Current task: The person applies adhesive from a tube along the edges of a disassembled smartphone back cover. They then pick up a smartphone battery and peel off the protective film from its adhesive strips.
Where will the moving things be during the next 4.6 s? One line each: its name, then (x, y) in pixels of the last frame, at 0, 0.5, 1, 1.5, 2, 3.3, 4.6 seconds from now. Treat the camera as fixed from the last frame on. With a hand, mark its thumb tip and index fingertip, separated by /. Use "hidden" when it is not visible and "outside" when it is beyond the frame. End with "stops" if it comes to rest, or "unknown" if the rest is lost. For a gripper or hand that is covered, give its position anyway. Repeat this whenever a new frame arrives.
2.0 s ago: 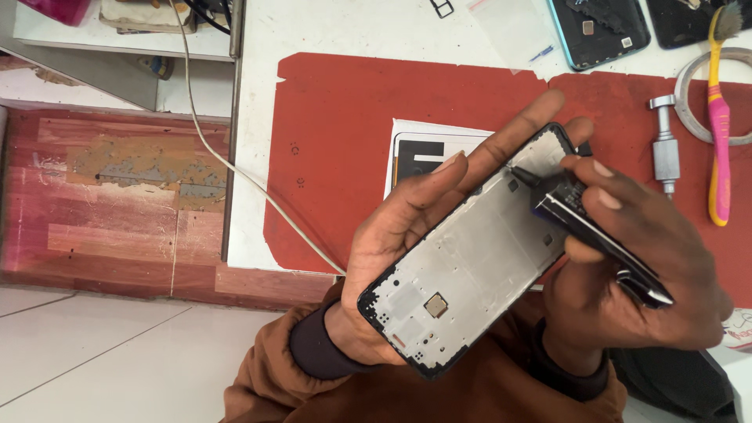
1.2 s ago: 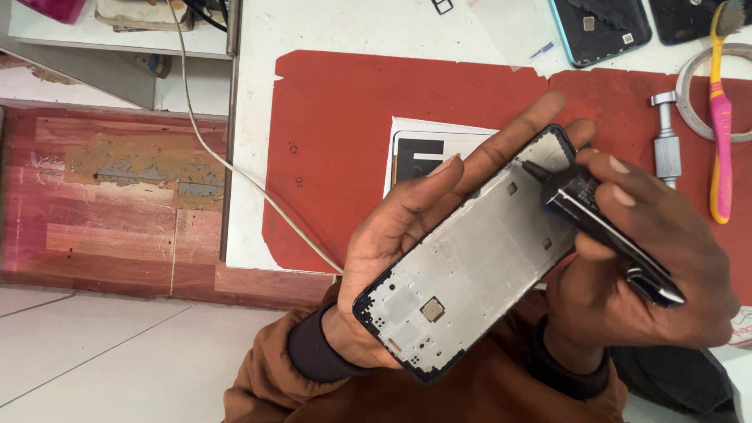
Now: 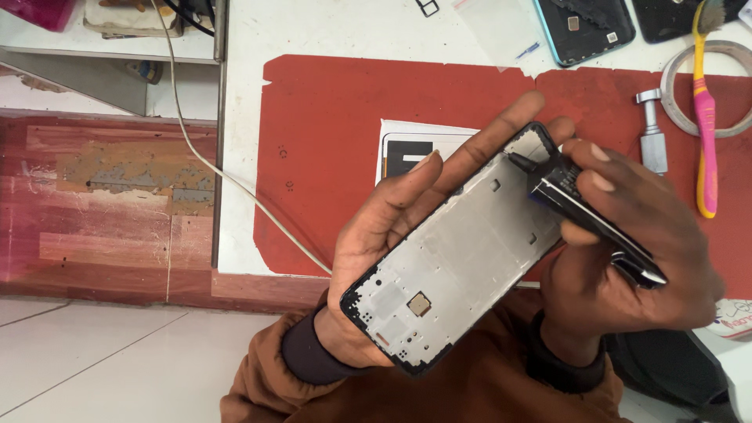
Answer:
black adhesive tube: (585, 216) (592, 215) (589, 216) (596, 207) (598, 210) (606, 199) (599, 201)
left hand: (425, 156)/(523, 113) (431, 160)/(526, 113) (429, 161)/(521, 118) (429, 159)/(508, 139) stops
right hand: (567, 211)/(600, 180) (570, 207)/(606, 177) (564, 205)/(597, 179) (575, 202)/(607, 172) (576, 206)/(608, 172) (582, 190)/(624, 161) (580, 180)/(614, 165)

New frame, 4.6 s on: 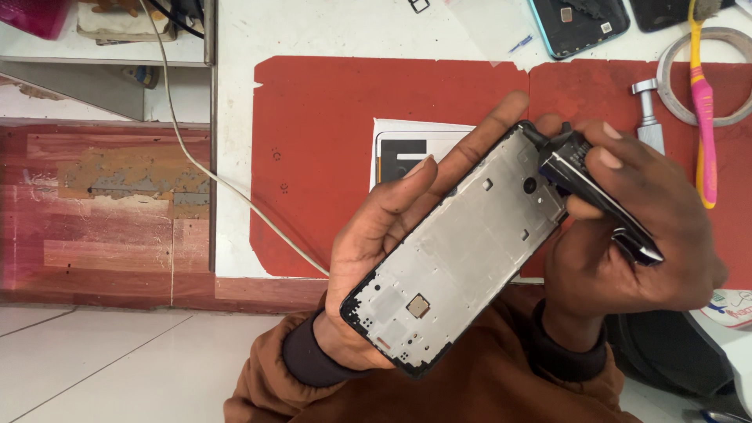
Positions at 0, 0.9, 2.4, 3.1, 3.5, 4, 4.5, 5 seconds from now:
silver phone chassis with black rim: (454, 248) (452, 248) (458, 245) (454, 234) (448, 207) (458, 233) (478, 252) (478, 252)
black adhesive tube: (592, 194) (599, 192) (608, 196) (619, 199) (682, 204) (568, 230) (558, 229) (554, 233)
left hand: (417, 162)/(496, 131) (412, 168)/(493, 129) (429, 168)/(510, 101) (435, 185)/(477, 100) (375, 172)/(430, 87) (362, 183)/(447, 78) (401, 224)/(478, 114) (408, 234)/(480, 119)
right hand: (572, 173)/(606, 156) (586, 172)/(625, 155) (597, 178)/(635, 158) (612, 187)/(651, 162) (663, 193)/(696, 167) (561, 243)/(590, 188) (544, 233)/(581, 190) (536, 234)/(564, 189)

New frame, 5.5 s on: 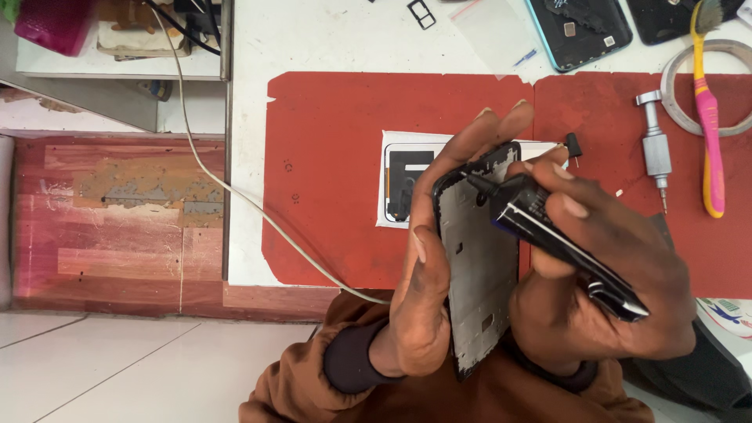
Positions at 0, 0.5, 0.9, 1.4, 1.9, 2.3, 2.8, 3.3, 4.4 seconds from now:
black adhesive tube: (556, 239) (556, 235) (553, 237) (553, 235) (558, 232) (557, 231) (559, 229) (563, 225) (570, 220)
left hand: (411, 238)/(480, 133) (409, 237)/(478, 136) (407, 234)/(472, 138) (402, 236)/(469, 134) (397, 230)/(469, 138) (400, 236)/(467, 141) (399, 238)/(462, 150) (395, 240)/(459, 147) (393, 242)/(461, 156)
right hand: (540, 234)/(565, 196) (537, 234)/(570, 181) (533, 237)/(563, 191) (543, 238)/(575, 201) (551, 228)/(583, 194) (546, 229)/(579, 197) (551, 228)/(584, 197) (559, 221)/(589, 192) (559, 217)/(589, 191)

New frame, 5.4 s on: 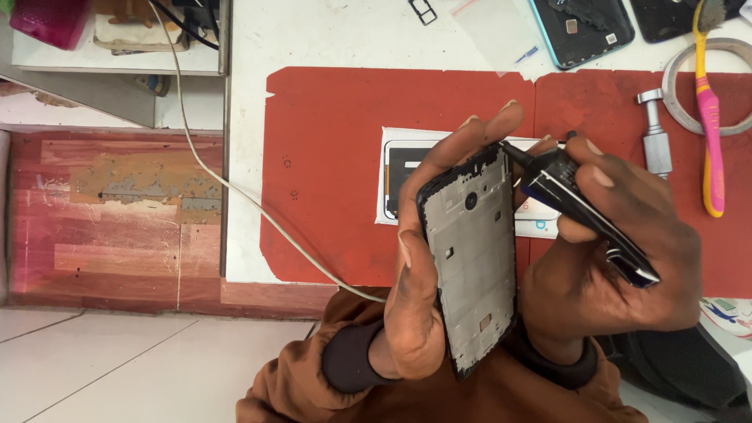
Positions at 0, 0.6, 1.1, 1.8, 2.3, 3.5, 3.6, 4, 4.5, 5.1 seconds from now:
black adhesive tube: (578, 209) (574, 214) (580, 210) (586, 210) (584, 210) (581, 216) (581, 216) (575, 221) (577, 226) (588, 220)
right hand: (577, 199)/(600, 181) (565, 209)/(596, 187) (581, 200)/(601, 182) (581, 198)/(604, 183) (578, 198)/(605, 183) (577, 203)/(604, 189) (574, 206)/(603, 189) (568, 209)/(596, 191) (571, 214)/(597, 200) (592, 204)/(611, 189)

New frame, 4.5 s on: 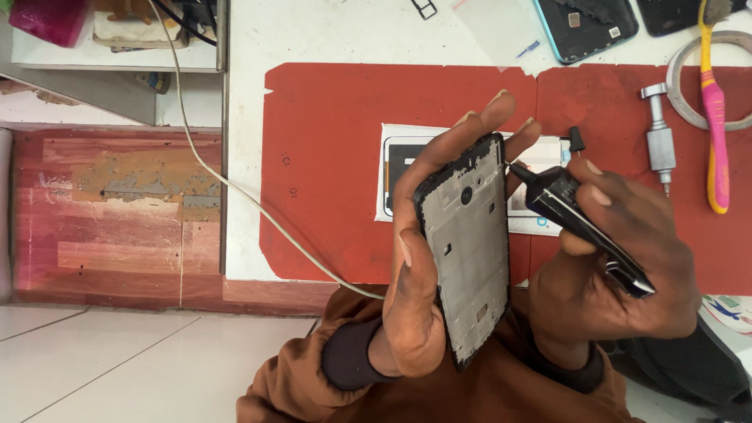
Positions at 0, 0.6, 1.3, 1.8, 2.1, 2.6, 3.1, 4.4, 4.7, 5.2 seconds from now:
black adhesive tube: (579, 224) (591, 218) (585, 220) (586, 223) (582, 226) (578, 230) (576, 235) (574, 239) (573, 239) (577, 245)
left hand: (393, 236)/(462, 143) (396, 237)/(470, 153) (389, 235)/(465, 145) (391, 238)/(464, 152) (389, 235)/(463, 150) (387, 233)/(457, 147) (385, 231)/(456, 142) (382, 238)/(454, 146) (384, 236)/(453, 137) (379, 240)/(446, 132)
right hand: (574, 213)/(600, 198) (595, 202)/(615, 187) (587, 203)/(608, 195) (586, 209)/(607, 195) (578, 218)/(605, 194) (572, 226)/(600, 203) (568, 229)/(598, 212) (568, 233)/(590, 212) (565, 235)/(589, 214) (568, 240)/(597, 220)

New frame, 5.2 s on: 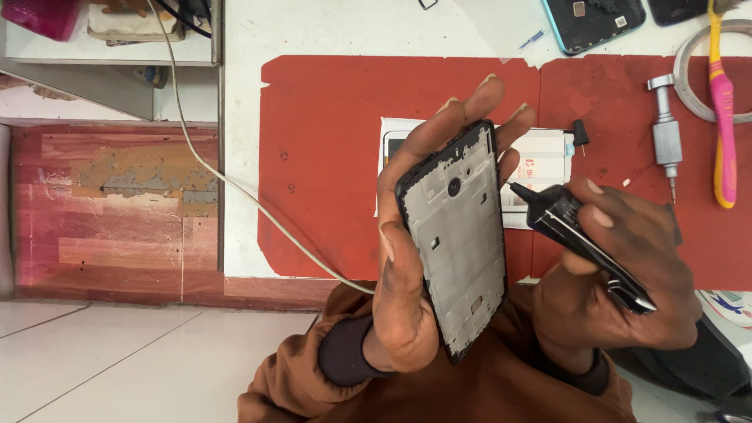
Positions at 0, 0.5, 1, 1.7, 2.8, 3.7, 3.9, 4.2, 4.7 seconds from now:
silver phone chassis with black rim: (456, 239) (456, 238) (458, 237) (436, 224) (458, 243) (526, 264) (512, 251) (443, 200) (433, 199)
black adhesive tube: (580, 242) (575, 240) (576, 241) (606, 251) (688, 132) (729, 135) (714, 122) (514, 270) (444, 258)
left hand: (375, 239)/(445, 126) (373, 239)/(447, 133) (378, 235)/(450, 138) (357, 248)/(402, 120) (329, 316)/(188, 223) (444, 203)/(544, 179) (424, 193)/(529, 166) (363, 169)/(441, 118) (345, 166)/(417, 130)
right hand: (571, 237)/(601, 216) (570, 236)/(594, 210) (566, 236)/(591, 212) (599, 253)/(634, 225) (646, 154)/(661, 111) (684, 156)/(716, 112) (661, 154)/(695, 115) (505, 259)/(521, 218) (430, 249)/(438, 224)

